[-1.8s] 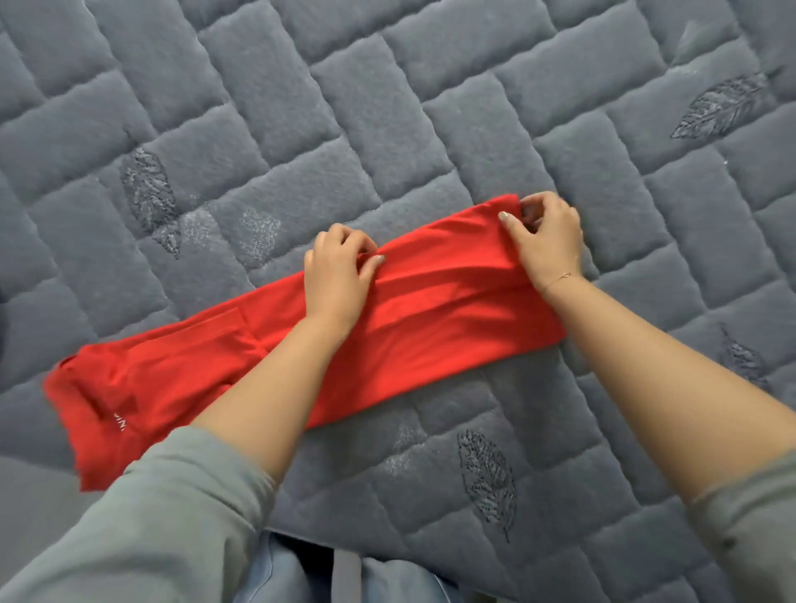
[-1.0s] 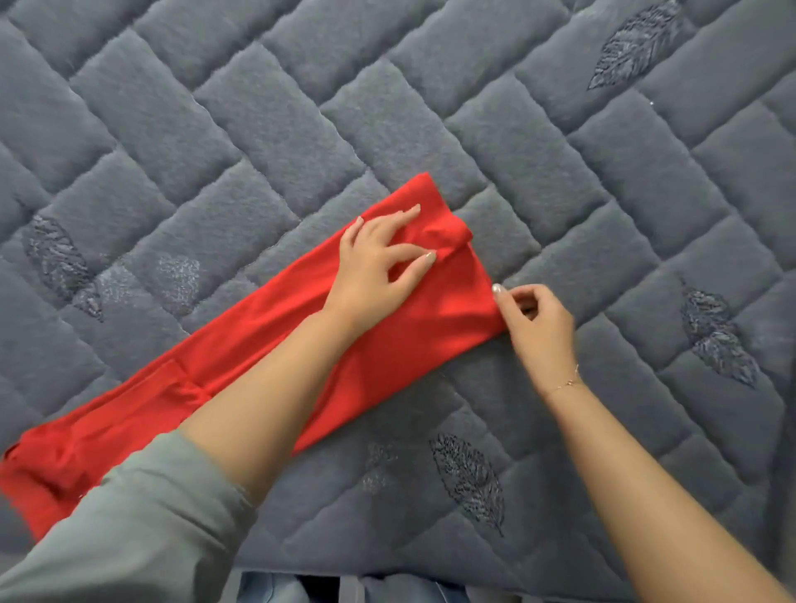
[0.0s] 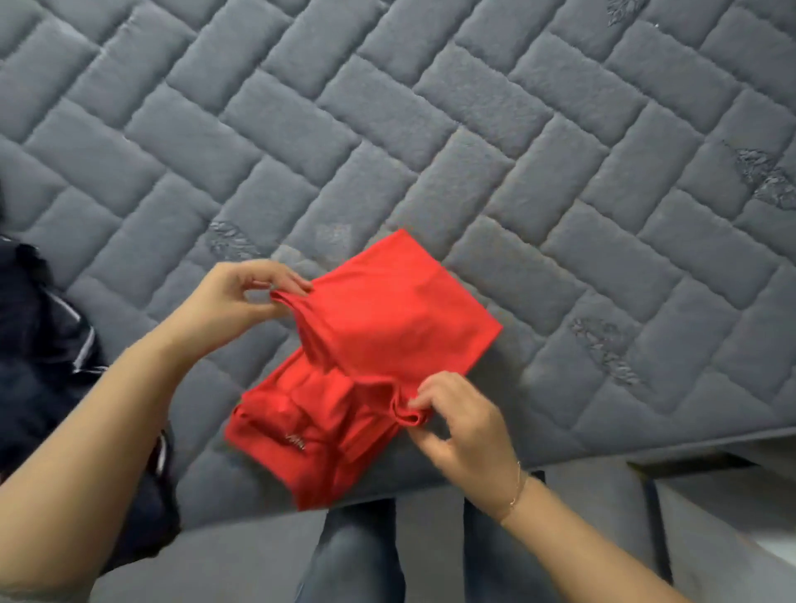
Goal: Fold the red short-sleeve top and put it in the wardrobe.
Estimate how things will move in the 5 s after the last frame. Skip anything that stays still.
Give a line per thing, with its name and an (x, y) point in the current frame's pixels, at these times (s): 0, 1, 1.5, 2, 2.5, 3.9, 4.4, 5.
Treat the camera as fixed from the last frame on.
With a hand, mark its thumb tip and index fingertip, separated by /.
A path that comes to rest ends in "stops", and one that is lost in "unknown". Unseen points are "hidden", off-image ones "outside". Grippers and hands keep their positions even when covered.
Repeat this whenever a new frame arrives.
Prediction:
red polo shirt: (373, 348) (336, 378) (320, 454) (364, 368) (361, 381) (360, 366) (361, 369) (365, 380)
left hand: (291, 315)/(304, 300) (229, 433)/(261, 408) (240, 340)/(252, 349) (315, 440)/(309, 445) (305, 479)/(305, 487) (277, 300)/(281, 309) (305, 424)/(316, 437) (294, 480)/(299, 492)
right hand: (411, 414)/(416, 408) (339, 484)/(331, 466) (397, 339)/(381, 333) (431, 418)/(432, 413) (438, 463)/(444, 469) (426, 302)/(428, 305) (421, 390)/(421, 398) (435, 462)/(437, 470)

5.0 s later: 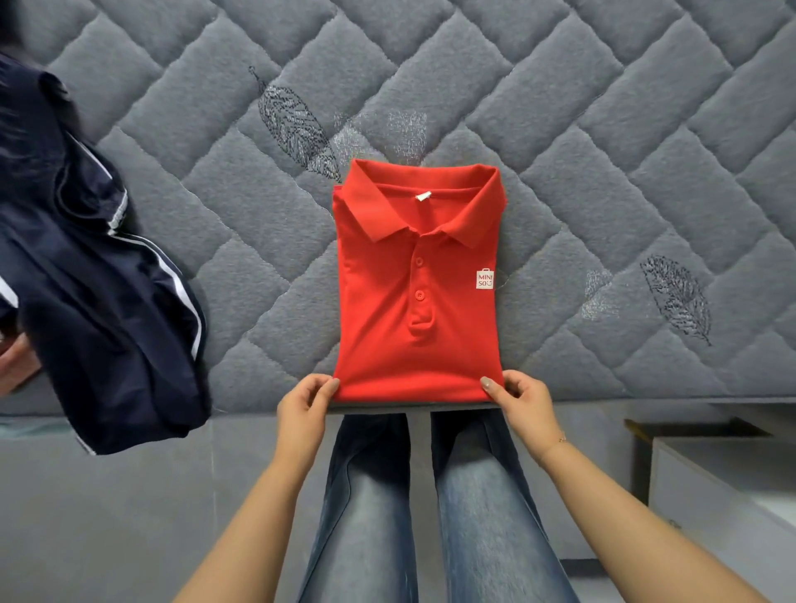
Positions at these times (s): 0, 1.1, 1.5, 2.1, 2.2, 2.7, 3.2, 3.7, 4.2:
red polo shirt: (419, 292) (419, 289) (375, 403) hidden hidden hidden hidden hidden hidden
left hand: (337, 380)/(341, 392) (371, 196)/(372, 202) (214, 421)/(208, 379) unknown
right hand: (481, 382)/(483, 390) (458, 203)/(453, 198) (439, 296)/(426, 274) unknown

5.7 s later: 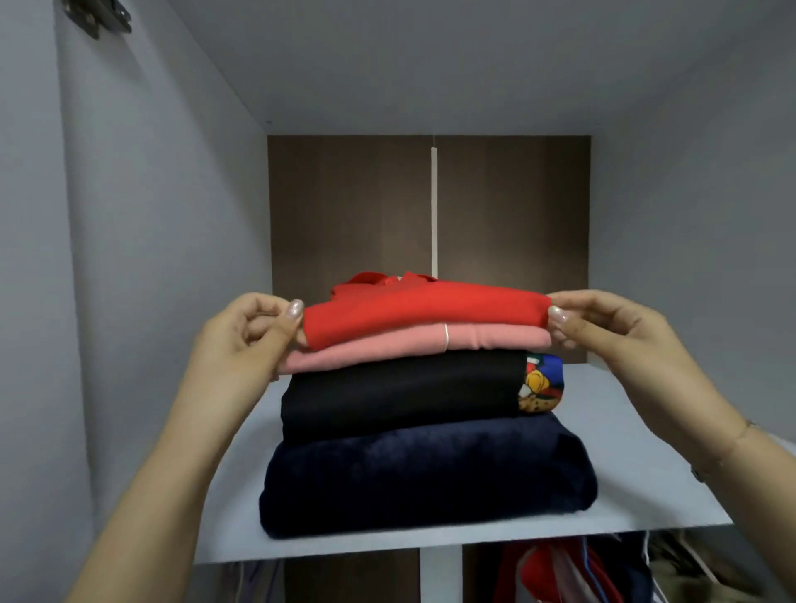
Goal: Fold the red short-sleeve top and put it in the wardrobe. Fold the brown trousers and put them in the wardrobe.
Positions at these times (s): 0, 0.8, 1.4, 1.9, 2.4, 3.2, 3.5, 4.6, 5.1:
red polo shirt: (423, 306) (474, 384) hidden hidden hidden hidden hidden hidden hidden
left hand: (293, 299)/(299, 315) outside unknown

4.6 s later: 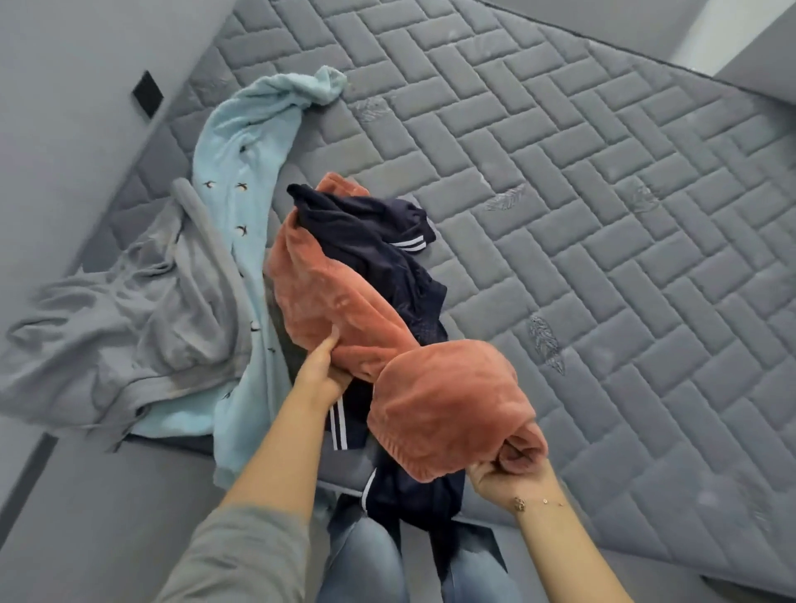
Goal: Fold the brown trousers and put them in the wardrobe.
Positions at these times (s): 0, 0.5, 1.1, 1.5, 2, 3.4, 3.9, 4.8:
brown fleece trousers: (373, 342) (513, 401) (700, 446) (656, 424) (718, 444) outside outside outside
left hand: (342, 321)/(353, 329) (524, 361)/(501, 331) (680, 487)/(660, 471) (622, 441)/(602, 439) (640, 477)/(638, 475) outside unknown
right hand: (490, 427)/(499, 428) (618, 446)/(630, 440) (761, 507)/(753, 493) (652, 473)/(650, 433) (731, 501)/(734, 461) unknown

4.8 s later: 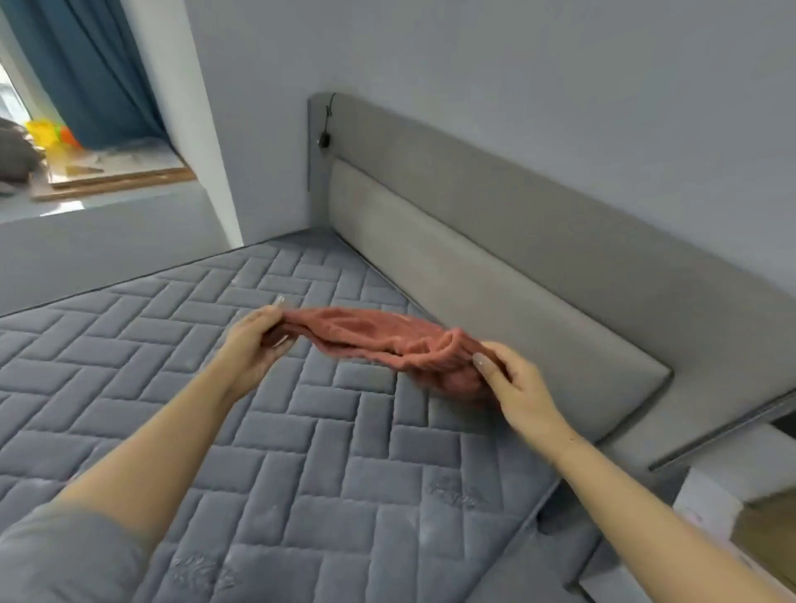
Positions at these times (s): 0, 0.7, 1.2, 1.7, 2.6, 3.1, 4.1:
brown fleece trousers: (392, 342) (322, 540) (315, 533) (325, 525) (340, 512) (360, 487) (388, 458)
left hand: (284, 309)/(287, 311) outside outside outside (368, 567)/(362, 558) (424, 453)/(418, 441) (453, 426)/(446, 430)
right hand: (471, 354)/(457, 346) outside outside outside (435, 526)/(438, 523) (477, 419)/(483, 418) (489, 409)/(485, 397)

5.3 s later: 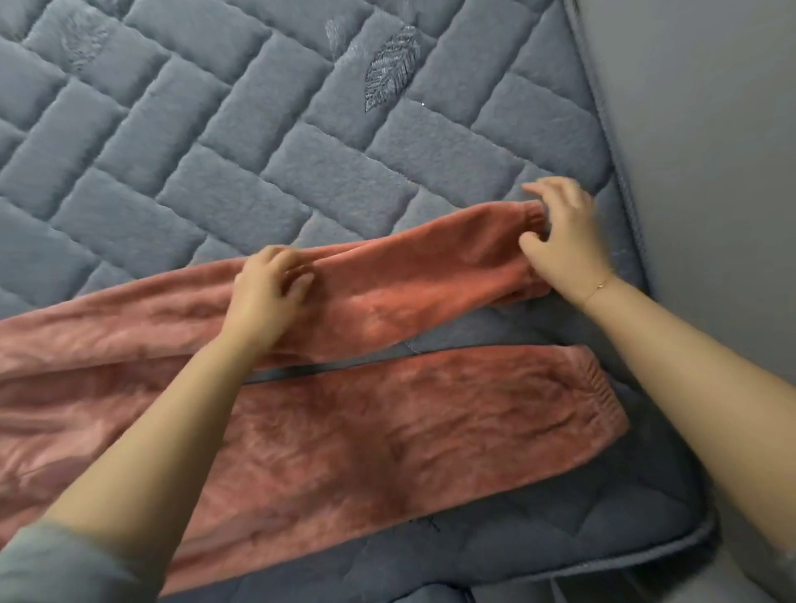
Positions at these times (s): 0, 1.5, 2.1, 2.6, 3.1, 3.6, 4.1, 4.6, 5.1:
brown fleece trousers: (162, 373) (208, 465) (246, 476) (234, 475) (223, 474) (132, 502) (180, 483) (194, 483) (214, 474)
left hand: (313, 276)/(313, 257) (264, 446)/(274, 440) (294, 503)/(304, 496) (62, 551)/(61, 544) outside outside outside outside outside
right hand: (534, 236)/(530, 191) (576, 409)/(586, 408) (606, 433)/(605, 425) (333, 556)/(335, 532) (53, 523)/(83, 513) (20, 507)/(6, 507) (67, 548)/(131, 536) (94, 587)/(96, 595) (143, 573)/(164, 560)

